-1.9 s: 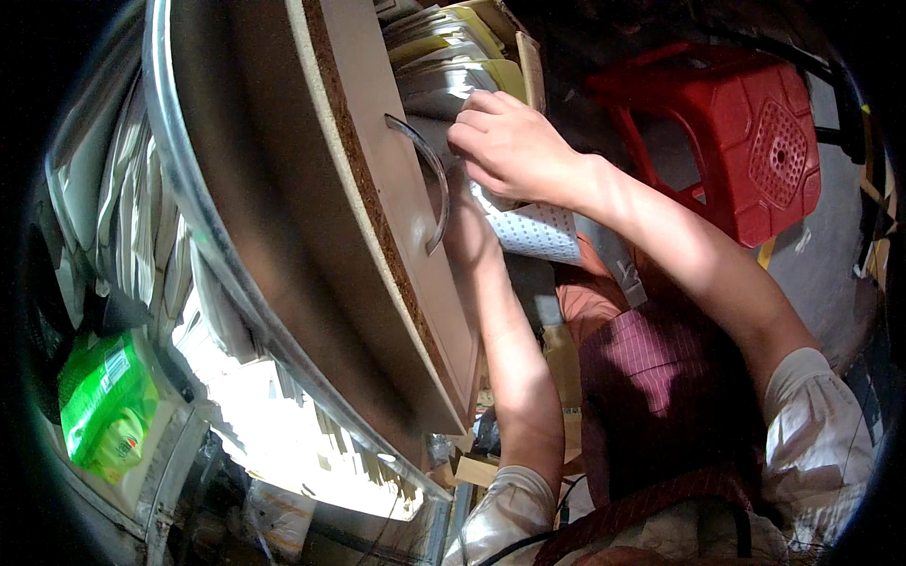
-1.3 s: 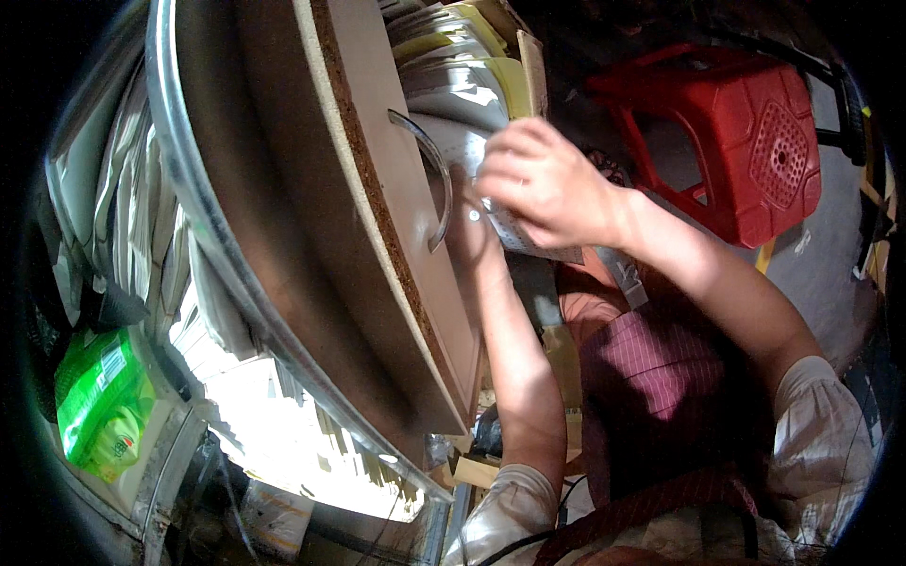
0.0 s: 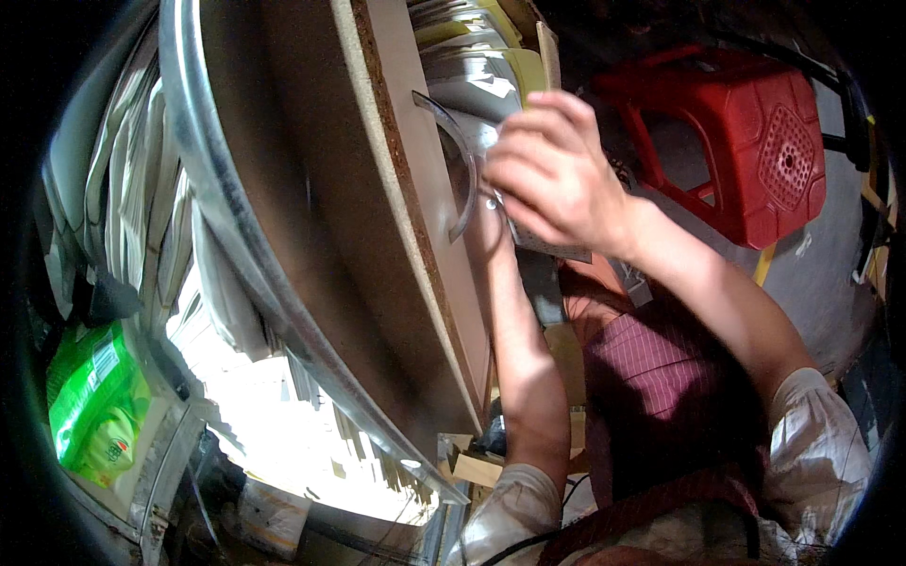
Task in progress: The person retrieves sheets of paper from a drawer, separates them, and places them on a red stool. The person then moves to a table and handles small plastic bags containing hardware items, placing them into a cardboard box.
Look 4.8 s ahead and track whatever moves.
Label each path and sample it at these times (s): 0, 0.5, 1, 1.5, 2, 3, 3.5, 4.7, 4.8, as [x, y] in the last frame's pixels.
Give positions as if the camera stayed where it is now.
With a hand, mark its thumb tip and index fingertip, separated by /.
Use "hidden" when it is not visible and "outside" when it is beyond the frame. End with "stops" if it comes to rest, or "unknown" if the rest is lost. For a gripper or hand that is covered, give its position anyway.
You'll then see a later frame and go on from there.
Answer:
white sheet of round stickers: [544, 243] [543, 236] [542, 228] [532, 221] [527, 220] [534, 214] [539, 224] [534, 211] [533, 212]
left hand: [488, 158]/[490, 151] [502, 164]/[506, 159] [470, 151]/[475, 146] [457, 161]/[459, 163] [454, 165]/[434, 152] [475, 148]/[462, 135] [480, 146]/[467, 131] [476, 143]/[472, 132] [468, 145]/[465, 135]
right hand: [504, 190]/[503, 171] [521, 243]/[511, 235] [485, 150]/[479, 132] [472, 142]/[469, 130] [480, 143]/[474, 127] [482, 130]/[473, 118] [483, 163]/[473, 140] [487, 133]/[482, 125] [486, 131]/[481, 125]

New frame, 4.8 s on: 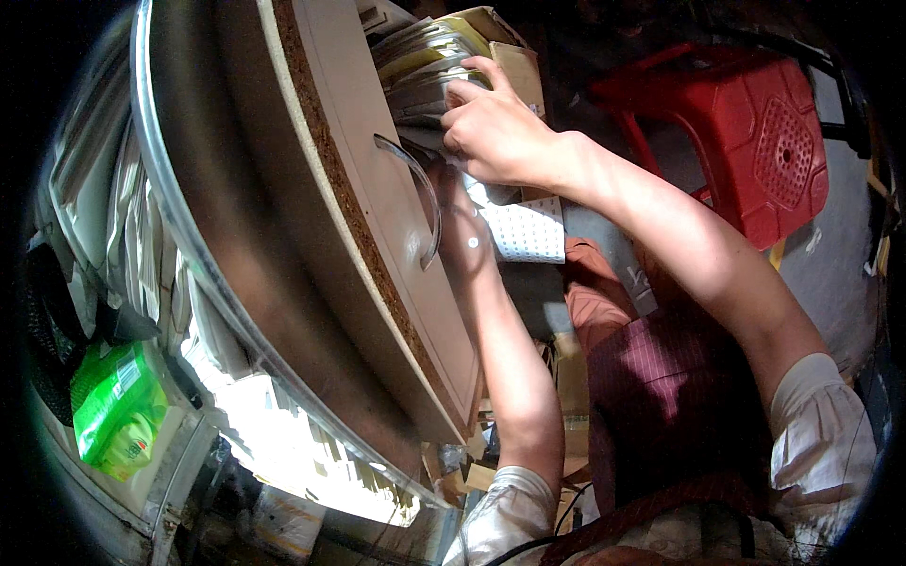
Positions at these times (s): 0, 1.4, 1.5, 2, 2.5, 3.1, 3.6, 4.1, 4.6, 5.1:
white sheet of round stickers: [521, 229] [522, 236] [523, 236] [523, 235] [524, 233] [555, 234] [599, 200] [618, 159] [731, 179] [764, 175]
left hand: [453, 168]/[451, 157] [457, 175]/[445, 161] [457, 175]/[444, 160] [472, 173]/[464, 160] [451, 171]/[441, 166] [437, 133]/[423, 125] [425, 154]/[419, 140] [442, 196]/[436, 174] [478, 192]/[420, 166] [462, 160]/[395, 160]
right hand: [469, 153]/[464, 148] [465, 156]/[464, 143] [463, 153]/[463, 140] [499, 270]/[497, 260] [557, 203]/[555, 175] [585, 231]/[585, 203] [620, 206]/[620, 179] [647, 167]/[633, 140] [767, 156]/[770, 140] [797, 154]/[807, 141]

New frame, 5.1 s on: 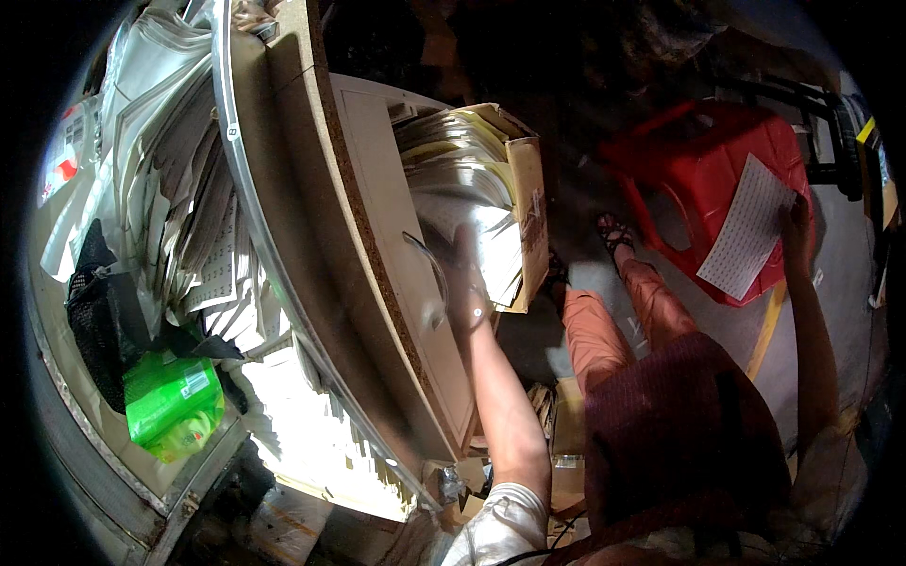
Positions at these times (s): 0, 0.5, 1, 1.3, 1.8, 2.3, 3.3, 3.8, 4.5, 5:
left hand: [466, 232]/[411, 228] [481, 248]/[430, 247] [452, 257]/[441, 254] [468, 258]/[455, 251] [477, 251]/[442, 245] [480, 251]/[447, 242] [485, 246]/[461, 233] [480, 245]/[459, 231] [483, 243]/[455, 229] [461, 246]/[439, 227]
right hand: [781, 202]/[793, 186] [778, 202]/[792, 181] [612, 241]/[588, 209] [471, 261]/[461, 246] [456, 221]/[470, 214] [492, 248]/[493, 239] [505, 229]/[488, 222] [476, 233]/[485, 211] [487, 224]/[486, 214] [476, 227]/[481, 213]

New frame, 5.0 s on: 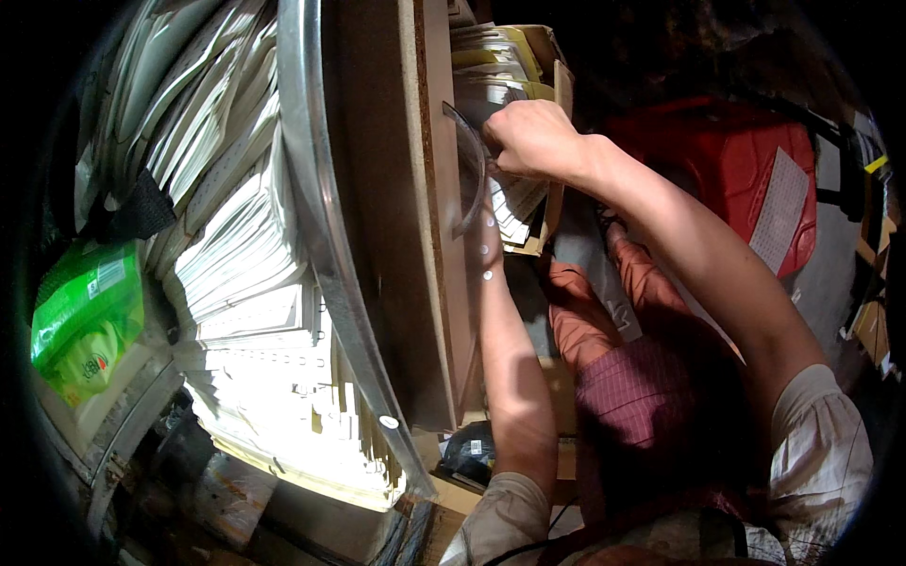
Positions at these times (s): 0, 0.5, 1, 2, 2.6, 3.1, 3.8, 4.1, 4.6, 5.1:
white sheet of round stickers: hidden [485, 155] [488, 168] [561, 304] [605, 274] [627, 257] [785, 215] [772, 219] stops
left hand: [481, 172]/[456, 151] [471, 171]/[457, 162] [490, 160]/[475, 151] [532, 302]/[535, 279] [552, 249]/[553, 221] [571, 233]/[569, 205] [503, 197]/[479, 164] [497, 167]/[447, 150] [492, 135]/[468, 132] [497, 198]/[476, 189]
right hand: [500, 156]/[507, 143] [506, 155]/[501, 145] [513, 234]/[519, 217] [582, 383]/[589, 378] [656, 288]/[648, 269] [680, 314]/[668, 272] [765, 274]/[771, 259] [749, 294]/[756, 287] [670, 209]/[672, 168] [512, 228]/[490, 181]

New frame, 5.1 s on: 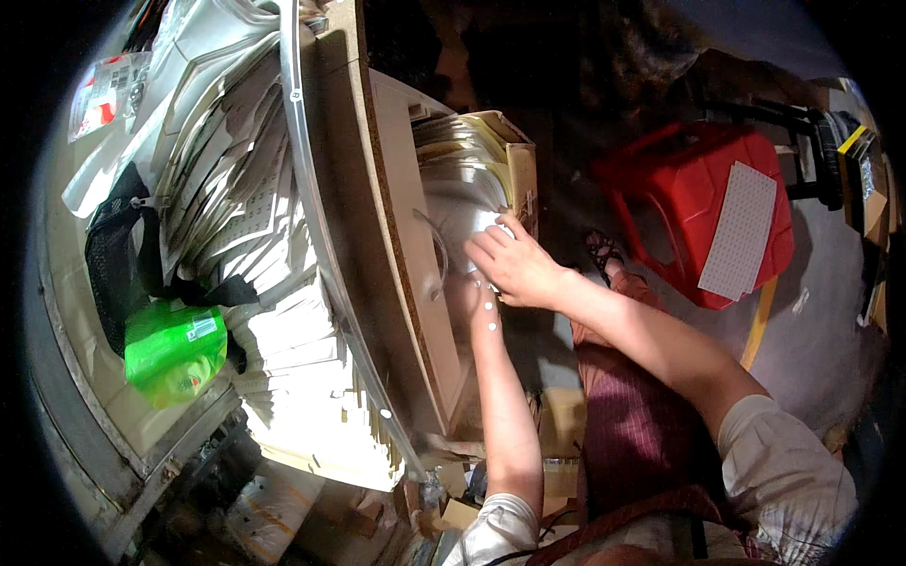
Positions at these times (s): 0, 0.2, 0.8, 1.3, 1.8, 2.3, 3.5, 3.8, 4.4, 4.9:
white sheet of round stickers: hidden [472, 233] [472, 240] [495, 282] [627, 336] [667, 439] [833, 510] [828, 514] [824, 519] [835, 500]
left hand: [486, 254]/[470, 246] [486, 254]/[468, 248] [478, 257]/[459, 248] [476, 268]/[456, 257] [565, 356]/[583, 331] [626, 499]/[631, 476] unknown
right hand: [497, 279]/[473, 244] [482, 268]/[488, 258] [480, 266]/[480, 249] [506, 361]/[506, 346] [659, 384]/[668, 377] [716, 483]/[722, 406] unknown

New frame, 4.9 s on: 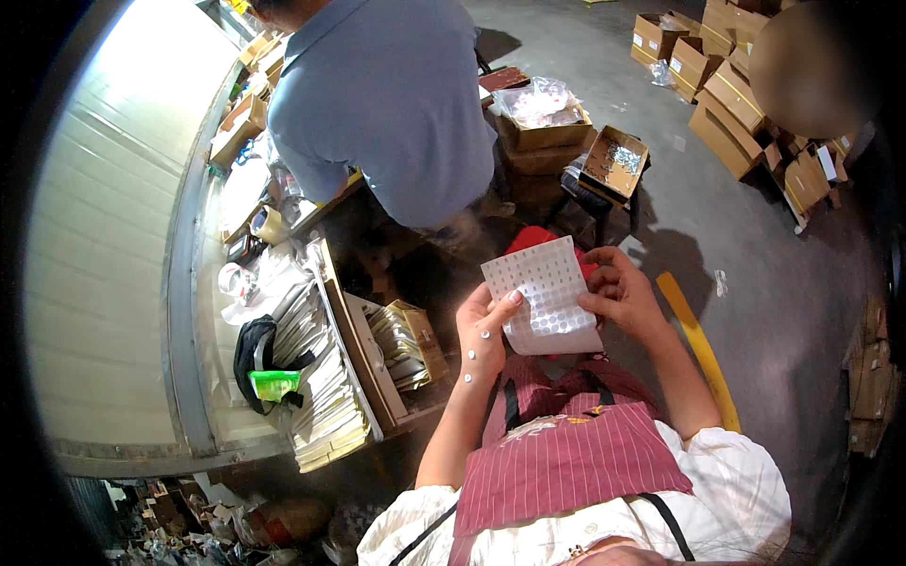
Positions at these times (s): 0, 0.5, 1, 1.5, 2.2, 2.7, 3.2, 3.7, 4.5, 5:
white sheet of round stickers: [544, 297] [526, 304] [529, 329] [522, 335] [516, 299] [508, 286] [507, 296] [514, 295] [499, 291] [509, 303]
left hand: [517, 296]/[513, 279] [496, 298]/[495, 278] [521, 306]/[525, 287] [513, 313]/[515, 296] [499, 280]/[503, 275] [508, 305]/[509, 281] [501, 313]/[509, 289] [490, 287]/[491, 283] [492, 314]/[498, 283] [486, 287]/[486, 276]
right hand: [581, 306]/[585, 261] [576, 329]/[575, 310] [539, 284]/[535, 267] [533, 294]/[532, 279] [504, 344]/[508, 337] [523, 286]/[518, 273] [526, 297]/[523, 284] [501, 371]/[497, 363] [514, 292]/[509, 279] [508, 340]/[508, 328]

